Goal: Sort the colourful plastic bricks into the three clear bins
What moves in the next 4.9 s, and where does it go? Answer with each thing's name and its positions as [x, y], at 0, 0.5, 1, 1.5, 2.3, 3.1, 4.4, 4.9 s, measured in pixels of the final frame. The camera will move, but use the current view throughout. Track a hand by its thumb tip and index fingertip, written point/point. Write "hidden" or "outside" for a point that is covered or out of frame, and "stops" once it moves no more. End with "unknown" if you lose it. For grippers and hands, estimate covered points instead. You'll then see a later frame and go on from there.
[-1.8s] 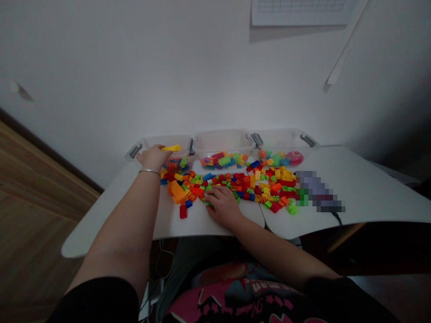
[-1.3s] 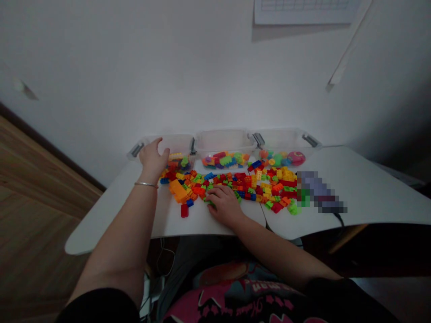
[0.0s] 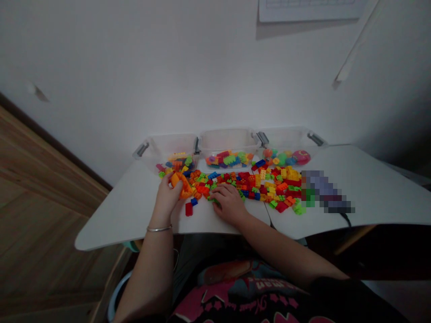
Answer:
large orange wheeled brick: [181, 184] [201, 183] [214, 182] [224, 178] [247, 128] [235, 146] [233, 149] [233, 149]
left hand: [180, 182]/[174, 173] [202, 184]/[194, 171] [206, 183]/[204, 172] [213, 185]/[214, 171] [203, 189]/[204, 180] [207, 192]/[206, 183] [206, 191]/[206, 184] [208, 191]/[212, 183]
right hand: [215, 203]/[209, 200] [211, 204]/[208, 193] [218, 195]/[219, 183] [234, 180]/[236, 169] [253, 127]/[260, 124] [240, 138]/[240, 135] [230, 191]/[228, 180] [231, 191]/[228, 181]

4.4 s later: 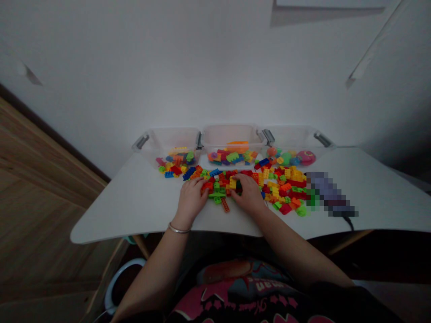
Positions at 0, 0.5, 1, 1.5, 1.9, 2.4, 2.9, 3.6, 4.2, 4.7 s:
long lime green brick: [217, 195] [217, 195] [217, 195] [217, 195] [225, 189] [227, 190] [225, 190] [294, 137] hidden hidden
left hand: [207, 188]/[208, 181] [210, 189]/[215, 181] [215, 195]/[219, 192] [215, 195]/[218, 191] [220, 199]/[218, 188] [219, 192]/[221, 188] [221, 195]/[222, 188] [216, 195]/[222, 191] stops
right hand: [232, 190]/[231, 178] [234, 190]/[230, 179] [228, 196]/[224, 192] [227, 194]/[225, 193] [236, 189]/[233, 187] [228, 196]/[224, 186] [228, 192]/[224, 185] [295, 140]/[294, 135] [288, 144]/[285, 142] [236, 187]/[230, 182]

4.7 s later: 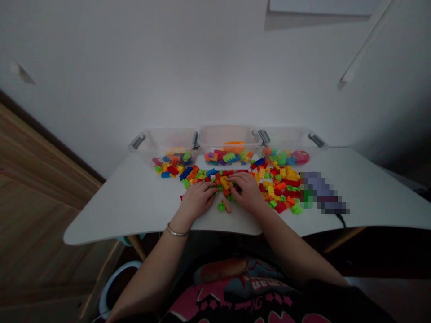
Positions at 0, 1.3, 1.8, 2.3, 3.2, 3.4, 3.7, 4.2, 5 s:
left hand: [213, 196]/[218, 191] [218, 198]/[218, 196] [215, 195]/[216, 186] [213, 186]/[215, 178] [213, 184]/[213, 182] [216, 184]/[214, 183] [216, 185]/[215, 183] [212, 179]/[213, 176] [183, 145]/[183, 142]
right hand: [232, 186]/[226, 181] [227, 191]/[224, 190] stops

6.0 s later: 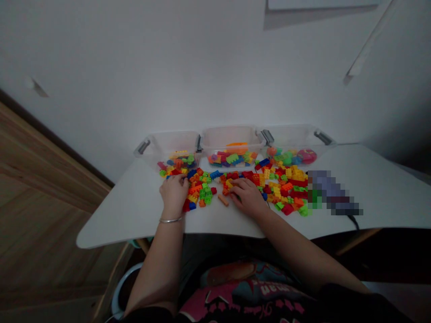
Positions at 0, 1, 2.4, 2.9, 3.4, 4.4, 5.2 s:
long dark blue brick: [191, 173] [189, 176] [166, 149] hidden hidden hidden hidden
left hand: [186, 179]/[186, 177] [186, 180]/[184, 180] [167, 147]/[162, 147] [187, 149]/[182, 158] unknown

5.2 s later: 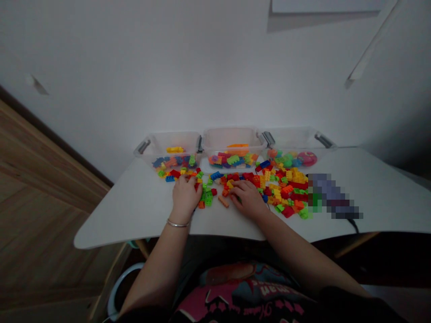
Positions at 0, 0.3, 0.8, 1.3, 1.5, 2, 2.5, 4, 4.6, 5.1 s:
handful of small coloured bricks: hidden hidden hidden hidden hidden hidden [204, 179] [168, 149] hidden hidden
left hand: [200, 184]/[195, 178] [202, 184]/[197, 175] [199, 182]/[195, 172] [203, 184]/[201, 175] [201, 183]/[197, 177] [207, 179]/[202, 175] [209, 179]/[207, 179] [173, 148]/[172, 146] [177, 151]/[177, 148] [194, 186]/[192, 185]

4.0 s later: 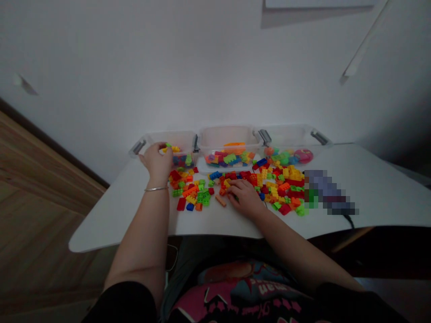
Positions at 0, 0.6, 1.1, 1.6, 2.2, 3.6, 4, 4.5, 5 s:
small yellow brick: hidden hidden hidden hidden hidden hidden [233, 190] [289, 134] hidden
left hand: [169, 148]/[168, 146] [173, 151]/[173, 148] [191, 186]/[188, 185] [188, 183]/[185, 181] [191, 182]/[189, 185] [227, 193]/[232, 180] [225, 194]/[230, 182] [223, 194]/[226, 182] [221, 194]/[224, 186]
right hand: [229, 194]/[225, 193] [230, 194]/[226, 193] [229, 194]/[225, 193] [229, 194]/[225, 193] [229, 195]/[225, 193] [230, 195]/[225, 192] [234, 189]/[232, 187] [288, 135]/[290, 134] [281, 144]/[281, 146]

